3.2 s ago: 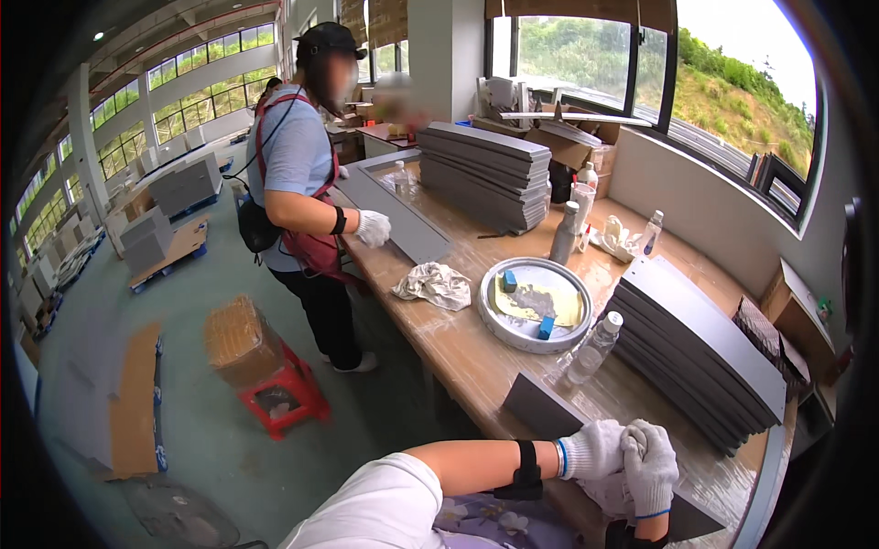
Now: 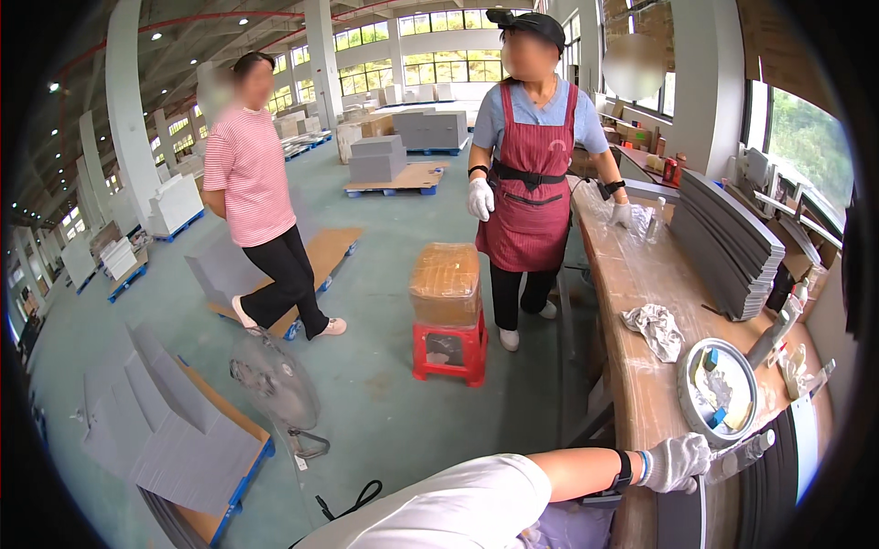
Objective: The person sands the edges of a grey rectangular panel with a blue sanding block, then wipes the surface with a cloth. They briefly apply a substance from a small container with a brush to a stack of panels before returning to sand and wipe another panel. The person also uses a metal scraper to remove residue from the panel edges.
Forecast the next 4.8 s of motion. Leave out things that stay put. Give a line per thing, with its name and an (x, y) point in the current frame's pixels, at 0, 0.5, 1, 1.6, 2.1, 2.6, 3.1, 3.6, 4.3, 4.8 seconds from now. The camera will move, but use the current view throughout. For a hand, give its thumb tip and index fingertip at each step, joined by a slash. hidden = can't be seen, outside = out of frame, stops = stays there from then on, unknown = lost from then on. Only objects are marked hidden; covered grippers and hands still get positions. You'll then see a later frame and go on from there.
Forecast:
grey grooved rectangular panel: (681, 519) (680, 527) (682, 535) outside outside outside outside outside outside outside
left hand: (688, 491)/(693, 471) (679, 491)/(712, 451) (671, 490)/(678, 459) (666, 491)/(663, 492) (659, 490)/(651, 487) (628, 470)/(628, 474) (612, 443)/(621, 488) (626, 481)/(621, 495) (646, 494)/(649, 485) (646, 496)/(670, 468)

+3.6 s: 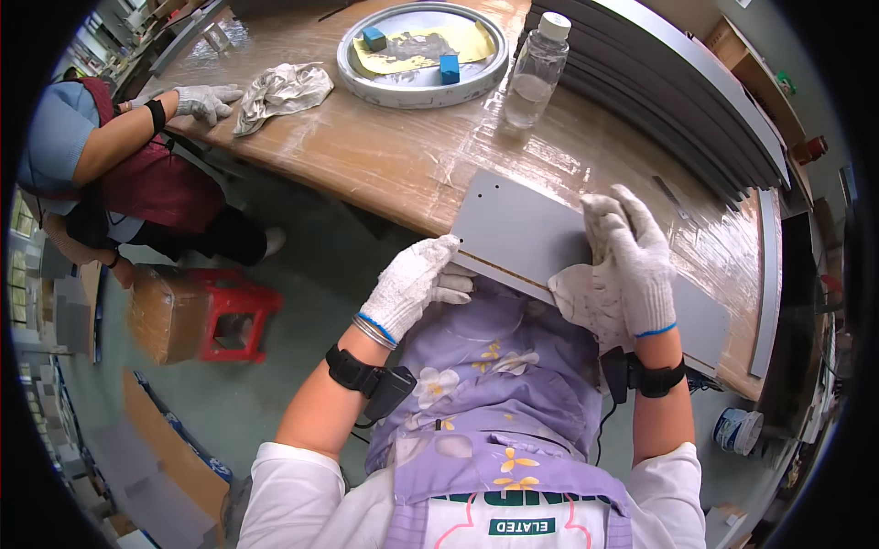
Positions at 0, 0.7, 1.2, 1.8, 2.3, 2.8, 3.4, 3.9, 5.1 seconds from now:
grey grooved rectangular panel: (563, 250) (589, 263) (606, 291) (615, 299) (616, 290) (574, 266) (621, 261) (621, 259) (590, 251)
stained off-white cloth: (588, 291) (665, 326) (677, 355) (731, 353) (712, 255) (732, 258) stops
metal scraper blade: (669, 195) (669, 195) (669, 195) (669, 195) (669, 195) (659, 196) (489, 179) (479, 183) hidden
left hand: (438, 239)/(457, 246) (476, 224)/(467, 212) (482, 214)/(465, 165) (437, 205)/(425, 155) (458, 267)/(446, 214) (423, 267)/(414, 261) (477, 264)/(490, 276) (485, 271)/(497, 276) (481, 276)/(488, 263)
right hand: (603, 224)/(600, 198) (674, 290)/(689, 269) (709, 322)/(722, 309) (782, 319)/(798, 303) (728, 202)/(739, 193) (665, 206)/(671, 202) (515, 206)/(504, 181) (513, 222)/(489, 186) (493, 283)/(461, 252)

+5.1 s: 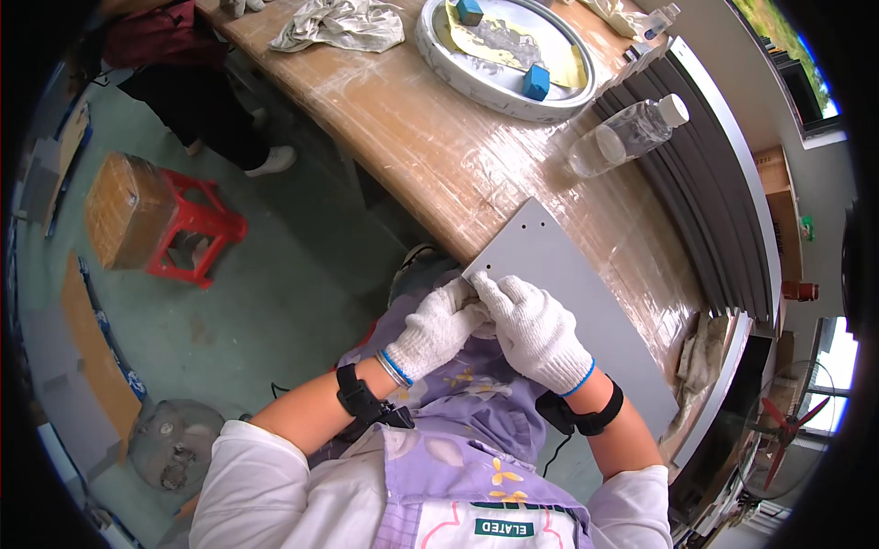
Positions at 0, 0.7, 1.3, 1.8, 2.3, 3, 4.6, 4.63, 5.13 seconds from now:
grey grooved rectangular panel: (588, 313) (581, 331) (581, 331) (581, 331) (599, 359) (583, 361) (598, 358) (599, 357) (599, 351)
metal scraper blade: hidden (466, 305) (534, 386) (547, 403) (656, 445) (631, 378) (545, 384) (567, 390) (653, 448)
left hand: (488, 306)/(496, 293) (477, 326)/(464, 288) (436, 310)/(445, 297) (539, 369)/(545, 361) (607, 395)/(637, 343) (575, 376)/(601, 325) (583, 295)/(592, 244) (582, 306)/(592, 254) (564, 441)/(602, 426)
right hand: (500, 319)/(481, 278) (492, 337)/(473, 308) (541, 403)/(528, 382) (562, 420)/(554, 403) (648, 450)/(644, 445) (616, 406)/(638, 378) (558, 414)/(562, 389) (576, 416)/(580, 394) (649, 452)/(644, 450)

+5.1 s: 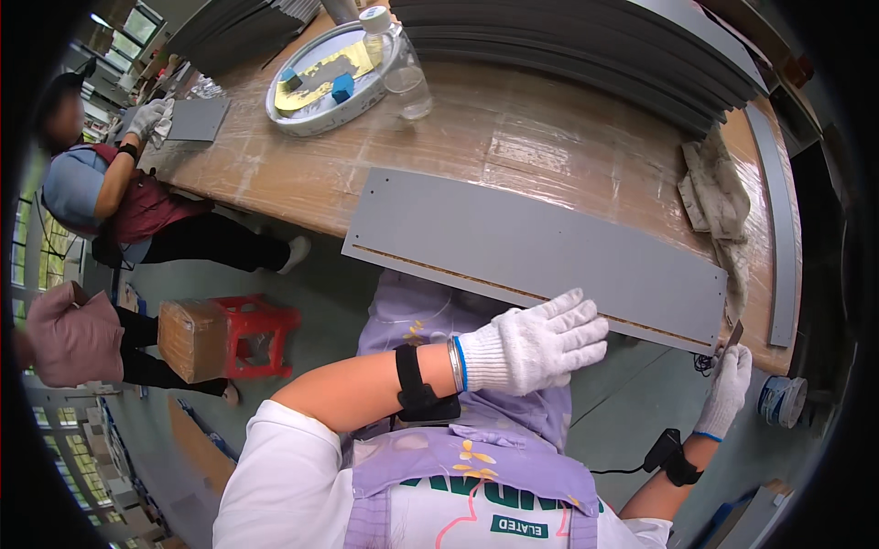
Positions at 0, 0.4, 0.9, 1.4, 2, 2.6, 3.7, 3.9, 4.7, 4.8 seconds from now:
grey grooved rectangular panel: (543, 254) (548, 252) (498, 242) (495, 244) stops
metal scraper blade: (733, 338) (719, 326) (681, 286) (649, 257) (646, 258) (637, 283) (649, 257) stops
left hand: (561, 374)/(599, 339) (516, 311)/(544, 252) (537, 338)/(572, 264) (534, 335)/(584, 269) (535, 333)/(585, 270) stops
right hand: (733, 345)/(727, 346) (718, 336)/(710, 341) (682, 305)/(685, 294) (667, 274)/(661, 256) (666, 274)/(658, 257) (664, 294)/(653, 273) (670, 280)/(659, 256) stops

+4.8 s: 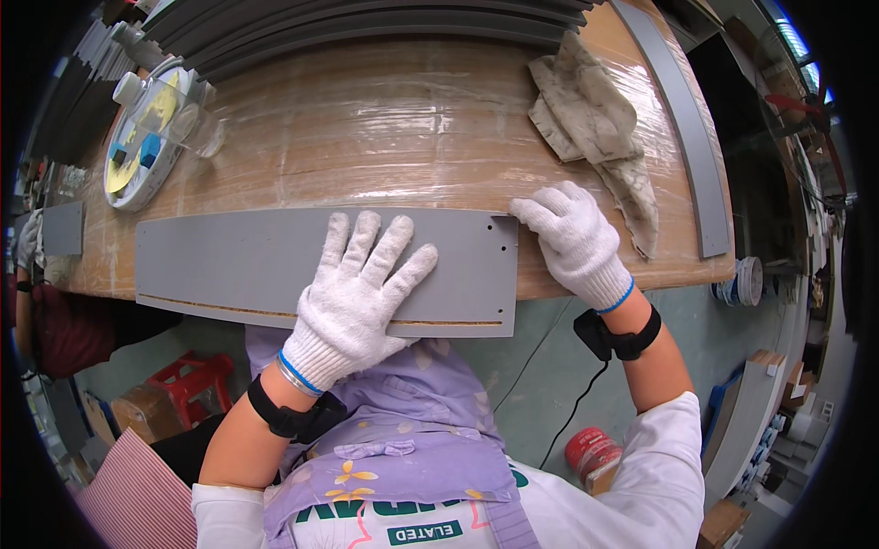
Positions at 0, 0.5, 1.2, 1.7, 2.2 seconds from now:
metal scraper blade: (504, 214) (508, 211) (503, 258) (504, 311) (503, 299)
right hand: (542, 228)/(519, 210) (543, 228)/(519, 207) (539, 271)/(517, 250) (536, 325)/(515, 299) (538, 316)/(518, 290)

